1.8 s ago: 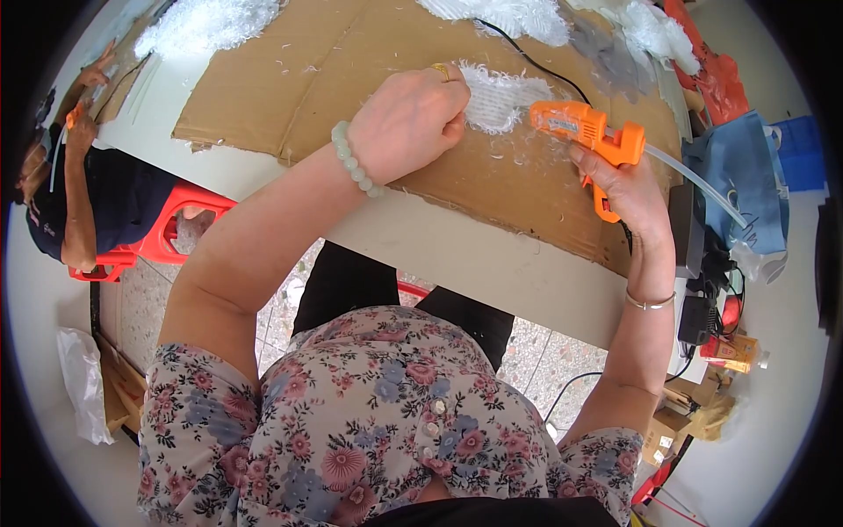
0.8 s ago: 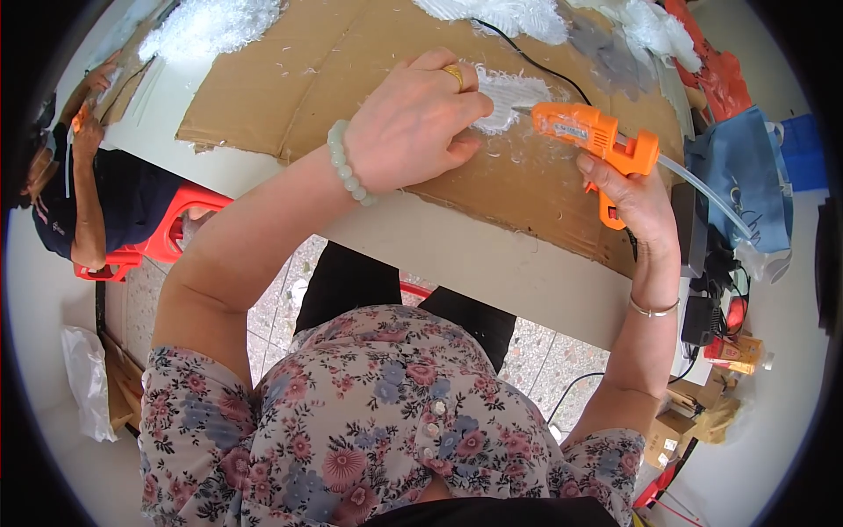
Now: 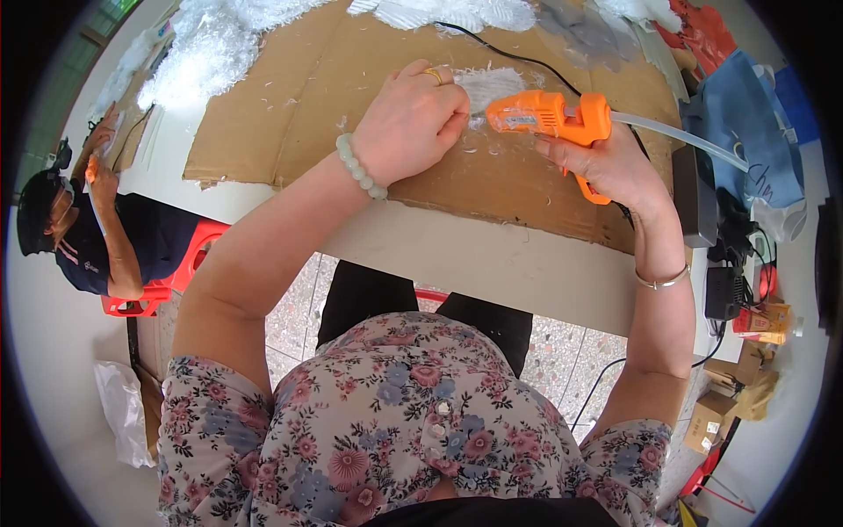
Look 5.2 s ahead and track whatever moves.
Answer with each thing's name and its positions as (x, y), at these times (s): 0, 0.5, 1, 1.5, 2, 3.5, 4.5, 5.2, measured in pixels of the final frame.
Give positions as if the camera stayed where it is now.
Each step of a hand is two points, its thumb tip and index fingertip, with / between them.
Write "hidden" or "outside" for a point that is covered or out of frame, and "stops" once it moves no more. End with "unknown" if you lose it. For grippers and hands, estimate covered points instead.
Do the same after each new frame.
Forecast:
orange hot glue gun: (551, 115) (556, 121) (552, 118) (575, 114) (586, 106) (528, 104) (532, 89) (566, 101)
white fluffy fabric wing piece: (482, 90) (479, 94) (477, 92) (479, 93) (478, 98) (463, 103) stops
left hand: (454, 114)/(447, 119) (440, 105)/(444, 96) (444, 96)/(444, 101) (445, 116)/(440, 103) (447, 86)/(455, 87) (409, 61)/(438, 52) (404, 65)/(417, 64) (423, 83)/(422, 82)
right hand: (542, 147)/(549, 139) (548, 153)/(554, 139) (542, 152)/(545, 140) (562, 150)/(562, 138) (564, 140)/(571, 126) (527, 144)/(530, 123) (521, 124)/(527, 109) (552, 144)/(551, 124)

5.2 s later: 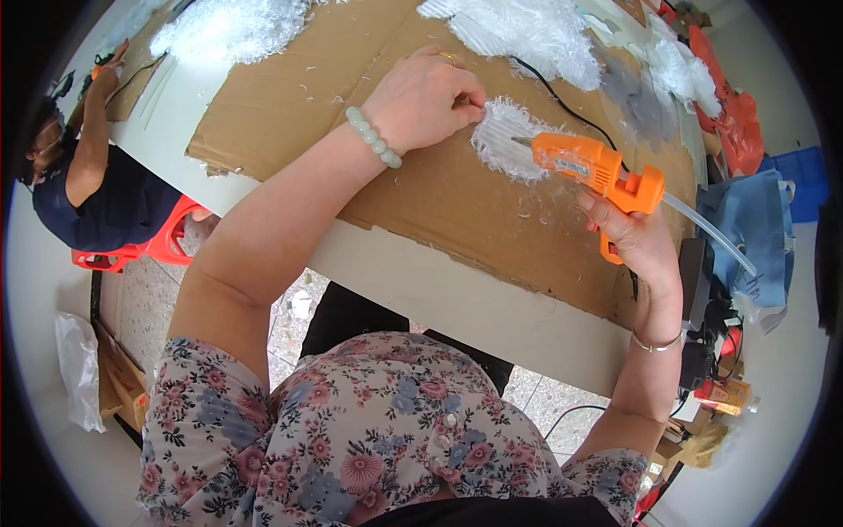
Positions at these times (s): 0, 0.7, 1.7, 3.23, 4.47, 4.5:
orange hot glue gun: (603, 166) (615, 176) (609, 179) (592, 179) (616, 181) (615, 180)
white fluffy fabric wing piece: (514, 141) (518, 141) (522, 139) (539, 144) stops
left hand: (471, 108)/(470, 107) (467, 120)/(466, 118) (481, 90)/(507, 90) (496, 119)/(495, 124) (521, 140)/(514, 127) (524, 141)/(514, 127)
right hand: (582, 204)/(582, 180) (593, 204)/(596, 195) (592, 211)/(590, 195) (581, 213)/(584, 196) (601, 210)/(600, 196) (600, 209)/(599, 196)

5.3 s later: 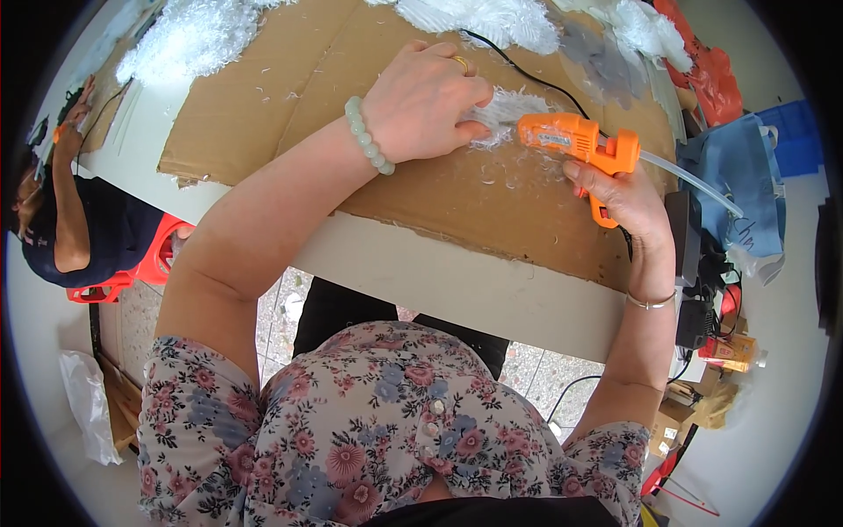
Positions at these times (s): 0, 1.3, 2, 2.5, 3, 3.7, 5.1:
orange hot glue gun: (585, 138) (609, 138) (601, 135) (603, 141) (613, 137) (596, 124) (566, 129)
white fluffy fabric wing piece: (504, 116) (514, 114) (517, 109) (521, 108) (518, 103) (499, 115) (486, 107)
left hand: (476, 126)/(469, 106) (485, 125)/(488, 116) (479, 130)/(487, 132) (489, 135)/(481, 136) (490, 136)/(481, 137) (463, 106)/(502, 99) (443, 83)/(481, 76)
right hand: (570, 172)/(569, 158) (594, 165)/(591, 154) (584, 165)/(584, 154) (592, 169)/(593, 158) (598, 166)/(599, 153) (585, 153)/(585, 143) (562, 156)/(564, 151)

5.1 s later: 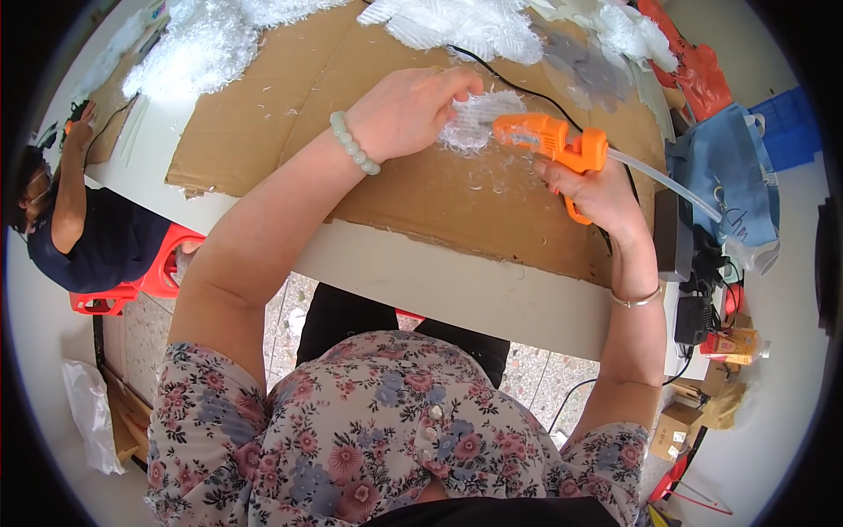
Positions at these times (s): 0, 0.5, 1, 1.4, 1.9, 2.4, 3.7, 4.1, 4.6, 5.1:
orange hot glue gun: (553, 137) (595, 115) (569, 115) (568, 113) (566, 110) (572, 111) (596, 125) (552, 139) (547, 136) (581, 130)
white fluffy fabric wing piece: (476, 120) (464, 116) (461, 117) (462, 114) (456, 111) (458, 116) (501, 133) (484, 141) (489, 143) (501, 139)
left hand: (435, 98)/(470, 90) (417, 52)/(426, 47) (434, 87)/(425, 82) (426, 85)/(423, 84) (431, 99)/(418, 85) (431, 108)/(422, 87) (462, 102)/(478, 89) (460, 92)/(477, 93) (464, 86)/(482, 95) (463, 107)/(477, 96)
right hand: (550, 163)/(553, 158) (577, 137)/(574, 128) (553, 141)/(551, 130) (552, 138)/(551, 126) (549, 136)/(549, 128) (552, 135)/(552, 125) (570, 148)/(570, 142) (537, 173)/(537, 162) (529, 168)/(533, 163) (554, 155)/(551, 150)

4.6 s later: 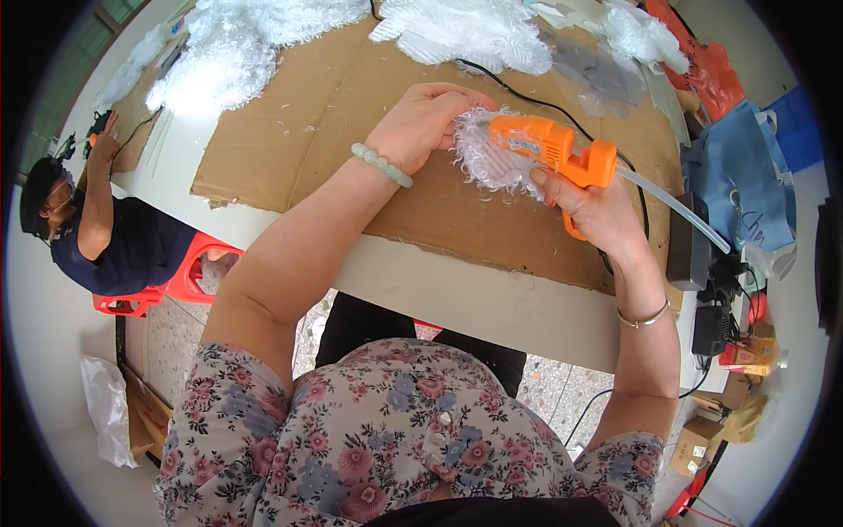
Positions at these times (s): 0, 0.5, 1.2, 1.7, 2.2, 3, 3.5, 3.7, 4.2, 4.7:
orange hot glue gun: (555, 145) (588, 138) (612, 130) (626, 126) (602, 129) (611, 129) (598, 126) (578, 138) (592, 131) (586, 132)
white fluffy fabric wing piece: (494, 155) (506, 151) (518, 141) (525, 140) (515, 175) (515, 138) (529, 83) (544, 92) (539, 105) (522, 114)
left hand: (470, 99)/(490, 106) (471, 120)/(486, 107) (483, 109)/(491, 85) (492, 125)/(496, 89) (501, 154)/(503, 148) (494, 119)/(508, 111) (489, 95)/(496, 75) (494, 103)/(501, 80) (525, 136)/(530, 126) (528, 182)/(528, 129)
right hand: (538, 179)/(542, 173) (561, 165)/(559, 159) (572, 153)/(583, 137) (583, 149)/(596, 135) (569, 166)/(576, 149) (584, 143)/(579, 133) (558, 153)/(562, 128) (531, 159)/(533, 139) (551, 150)/(551, 136) (539, 158)/(547, 132)

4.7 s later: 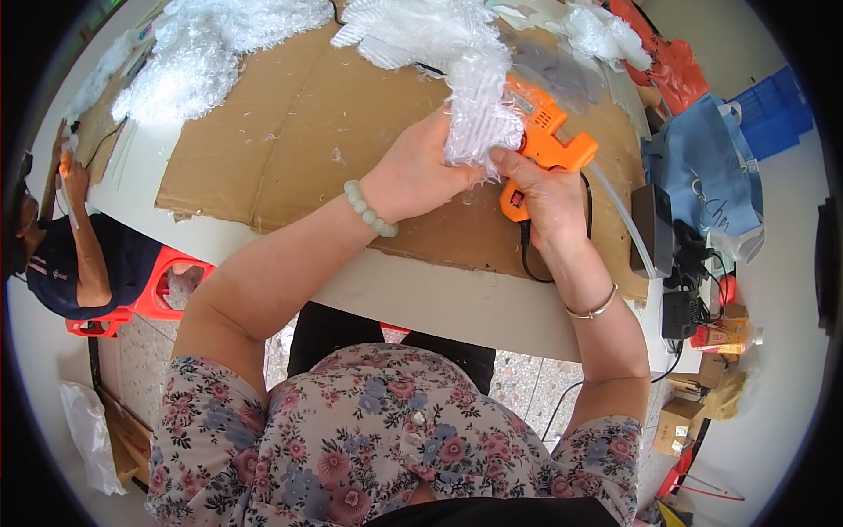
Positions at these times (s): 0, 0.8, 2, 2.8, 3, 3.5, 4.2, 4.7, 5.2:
orange hot glue gun: (544, 128) (528, 125) (514, 116) (526, 134) (548, 120) (538, 118) (515, 124) (568, 112) (553, 118)
white fluffy fabric wing piece: (481, 112) (467, 121) (438, 118) (459, 111) (437, 84) (437, 99) (465, 134) (476, 142) (492, 163)
left hand: (486, 178)/(486, 126) (490, 175)/(495, 133) (492, 171)/(494, 144) (440, 97)/(435, 110) (413, 73)/(406, 92) (426, 88)/(417, 108) (459, 122)/(459, 123) (462, 124)/(465, 124) (481, 137)/(482, 137)
right hand: (497, 154)/(505, 129) (476, 158)/(488, 127) (469, 179)/(475, 144) (486, 162)/(485, 147) (518, 139)/(511, 129) (490, 163)/(521, 128) (490, 167)/(526, 127) (532, 134)/(536, 123) (514, 152)/(523, 119)

